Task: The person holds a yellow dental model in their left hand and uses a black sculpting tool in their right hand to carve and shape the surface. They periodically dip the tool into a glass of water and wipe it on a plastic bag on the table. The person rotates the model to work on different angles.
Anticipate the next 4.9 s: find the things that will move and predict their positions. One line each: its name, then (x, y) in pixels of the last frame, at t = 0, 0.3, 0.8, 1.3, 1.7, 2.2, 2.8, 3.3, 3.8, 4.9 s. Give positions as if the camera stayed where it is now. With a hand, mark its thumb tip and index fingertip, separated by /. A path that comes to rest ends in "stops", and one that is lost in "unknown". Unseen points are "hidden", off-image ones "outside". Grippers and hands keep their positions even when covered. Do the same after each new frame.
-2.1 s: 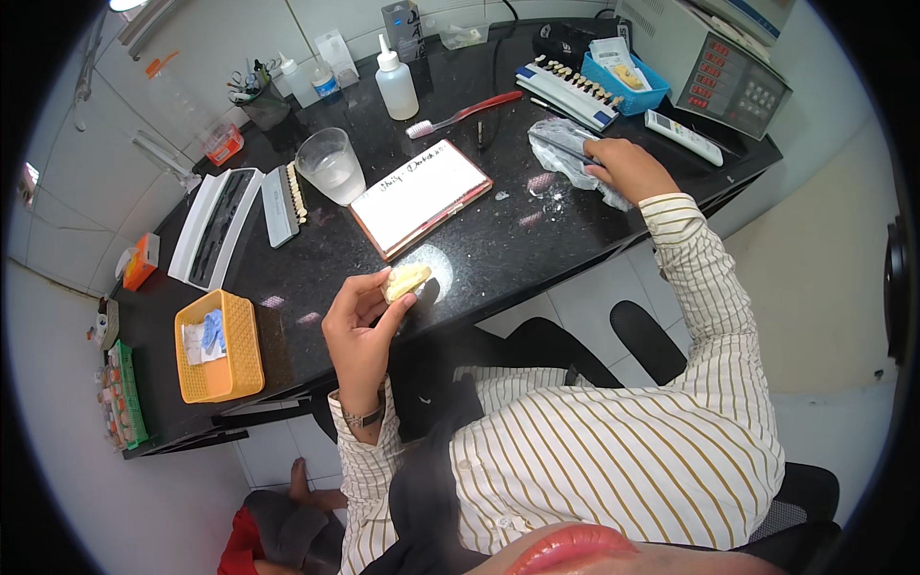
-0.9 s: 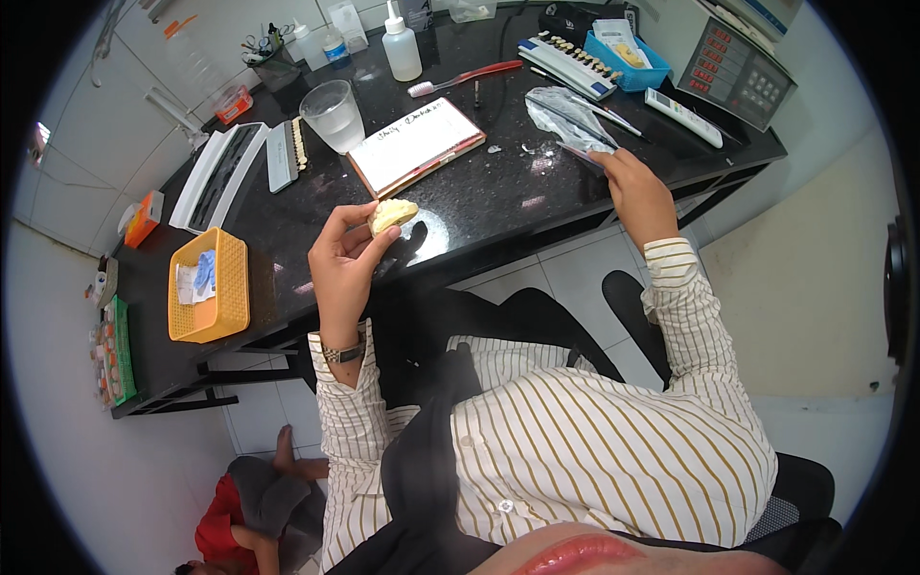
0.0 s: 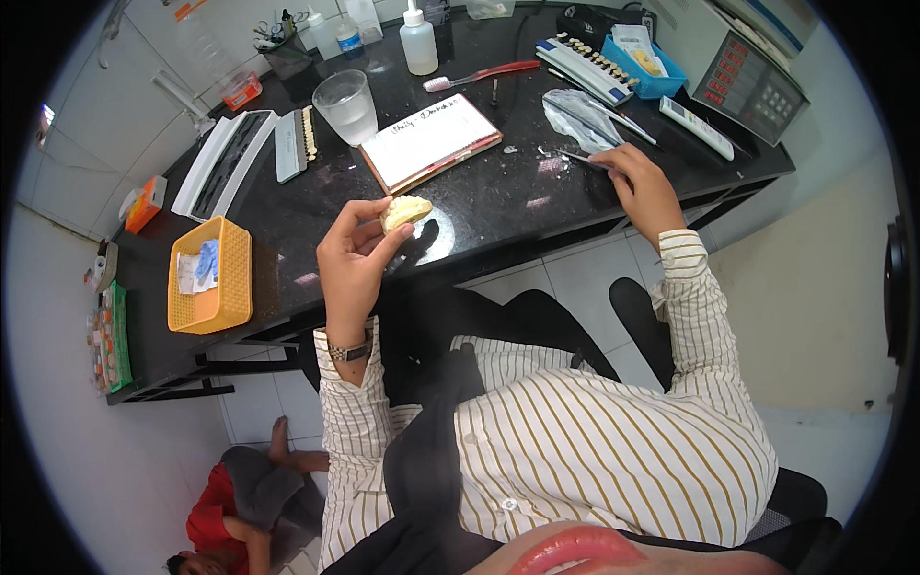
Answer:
lavender plastic spatula: (591, 162) (573, 135) (570, 146) (570, 147) (569, 146) (577, 172) (574, 174) (574, 172) (583, 182) (597, 181)
right hand: (615, 172)/(601, 161) (601, 146)/(588, 137) (594, 147)/(584, 145) (594, 147)/(582, 144) (596, 145)/(584, 143) (591, 186)/(582, 169) (582, 193)/(578, 179) (586, 196)/(581, 181) (594, 199)/(587, 185) (610, 195)/(603, 183)

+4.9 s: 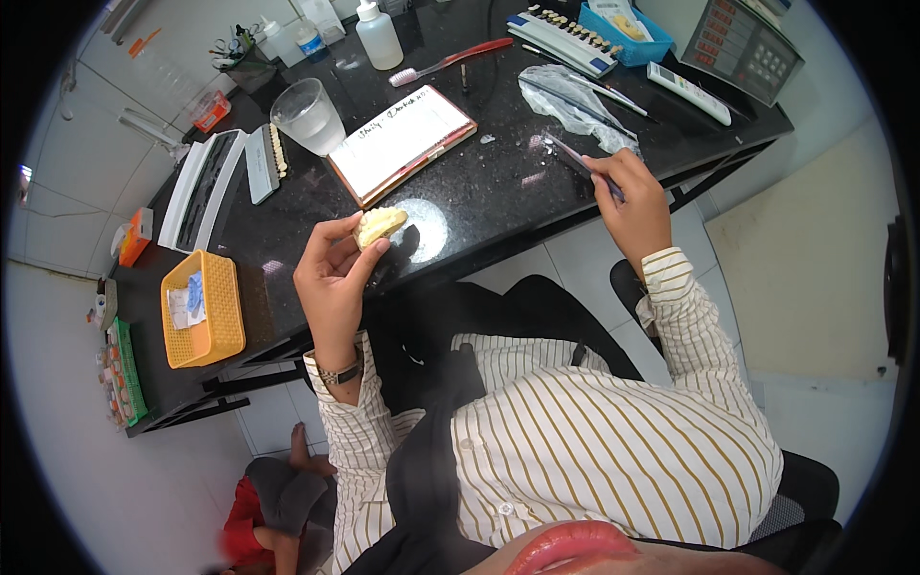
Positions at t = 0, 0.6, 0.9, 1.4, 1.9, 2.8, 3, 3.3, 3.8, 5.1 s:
lavender plastic spatula: (586, 164) (580, 159) (595, 161) (587, 156) (585, 157) (581, 129) (578, 126) (579, 129) (571, 127) (569, 125)
right hand: (601, 178)/(592, 165) (601, 180)/(593, 170) (609, 173)/(602, 163) (602, 170)/(596, 161) (601, 169)/(595, 158) (609, 139)/(597, 127) (607, 136)/(595, 126) (608, 137)/(596, 128) (600, 132)/(591, 126) (596, 125)/(586, 123)

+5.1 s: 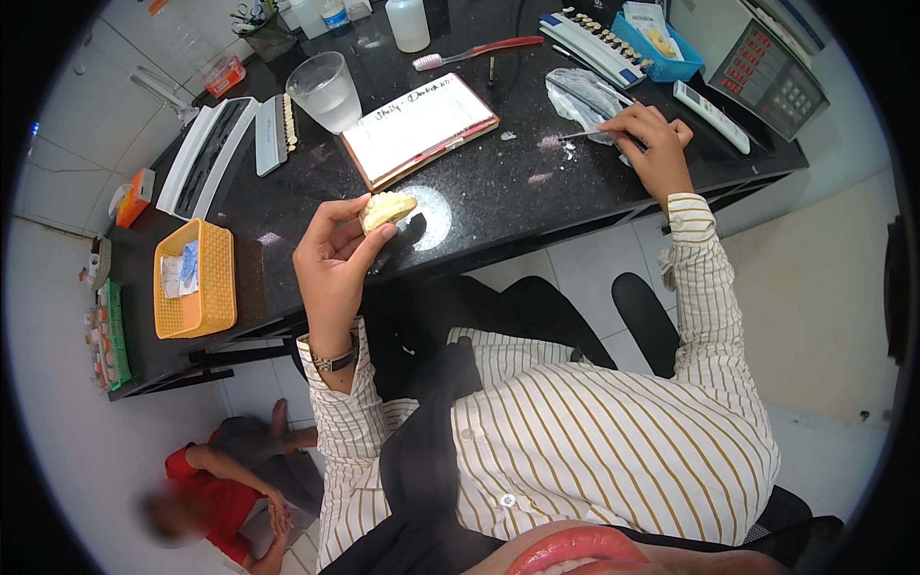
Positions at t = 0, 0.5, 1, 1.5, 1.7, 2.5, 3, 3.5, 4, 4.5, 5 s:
lavender plastic spatula: (592, 132) (601, 135) (596, 169) (603, 173) (602, 170) (602, 172) (600, 165) (600, 161) (598, 156) stops
right hand: (620, 137)/(610, 133) (627, 142)/(617, 134) (619, 182)/(614, 170) (622, 186)/(620, 177) (621, 184)/(620, 175) (627, 184)/(623, 174) (624, 176)/(618, 167) (624, 171)/(620, 165) (619, 167)/(615, 161) stops

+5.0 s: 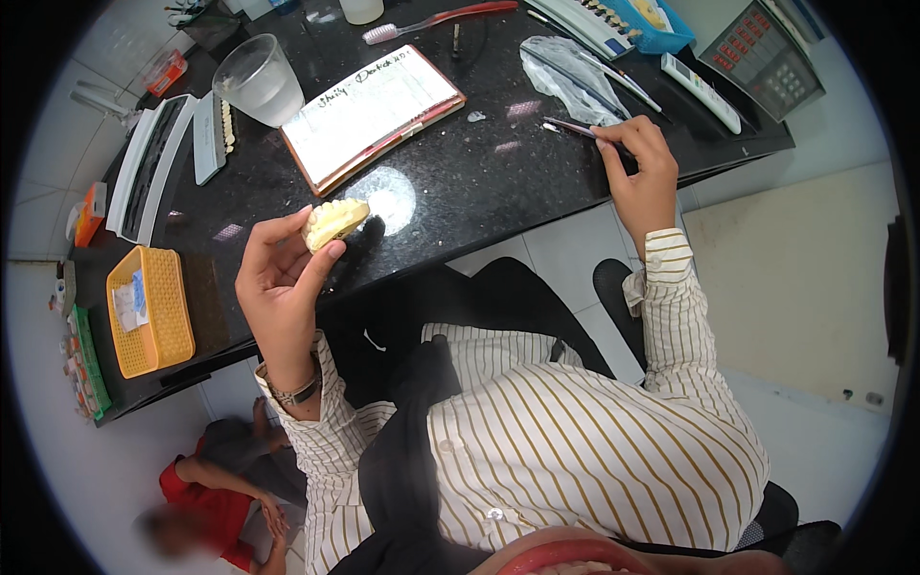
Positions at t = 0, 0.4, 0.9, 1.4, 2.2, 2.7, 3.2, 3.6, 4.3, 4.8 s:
lavender plastic spatula: (584, 131) (585, 133) (585, 133) (580, 136) (578, 135) (577, 136) (581, 135) (578, 136) (573, 136) (598, 116)
right hand: (609, 146)/(604, 138) (608, 147)/(604, 141) (608, 149)/(604, 141) (606, 149)/(602, 142) (606, 150)/(602, 144) (605, 153)/(600, 145) (609, 149)/(604, 141) (606, 152)/(603, 143) (606, 168)/(599, 150) (622, 135)/(617, 116)

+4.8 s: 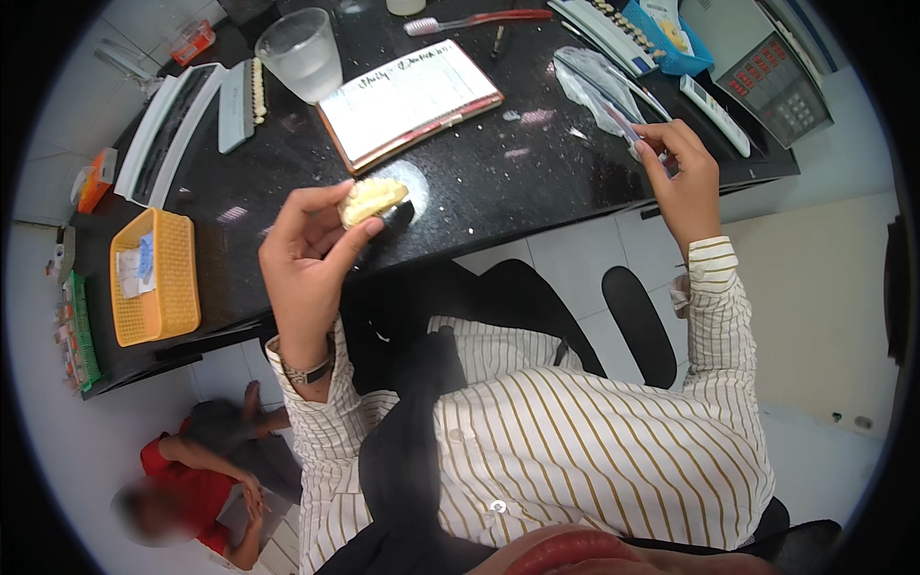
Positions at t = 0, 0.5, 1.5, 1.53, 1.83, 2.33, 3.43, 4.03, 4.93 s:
yellow dental model: (372, 200) (375, 195) (373, 199) (375, 199) (378, 198) (382, 204) (355, 218) (337, 237) (346, 234)
lavender plastic spatula: (627, 126) (529, 41) (529, 65) stops
black brush-like sculpting tool: (601, 93) (618, 71) (667, 9) outside outside outside (671, 128) (667, 135) (667, 136)
left hand: (370, 223)/(348, 189) (374, 216)/(354, 187) (378, 224)/(358, 193) (380, 223)/(360, 193) (385, 219)/(365, 188) (395, 226)/(374, 191) (354, 244)/(321, 207) (341, 260)/(294, 226) (349, 259)/(306, 223)
right hand: (642, 147)/(639, 129) (545, 48)/(533, 35) (653, 16)/(648, 8) outside outside outside (643, 119)/(649, 118) (632, 128)/(651, 119) (637, 126)/(652, 120)

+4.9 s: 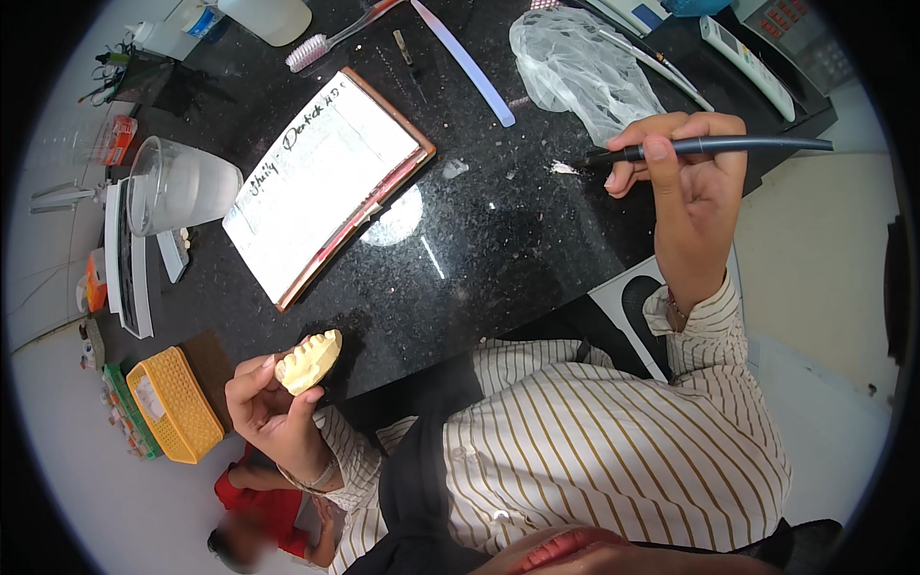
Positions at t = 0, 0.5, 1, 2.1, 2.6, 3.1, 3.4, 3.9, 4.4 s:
black brush-like sculpting tool: (701, 145) (700, 148) (703, 161) (704, 180) (707, 189) (703, 182) (705, 179) stops
right hand: (655, 143)/(679, 128) (646, 143)/(674, 129) (644, 157)/(676, 136) (635, 169)/(677, 148) (634, 176)/(683, 155) (631, 165)/(672, 145) (638, 164)/(683, 144) (632, 169)/(675, 144) (628, 173)/(673, 149)

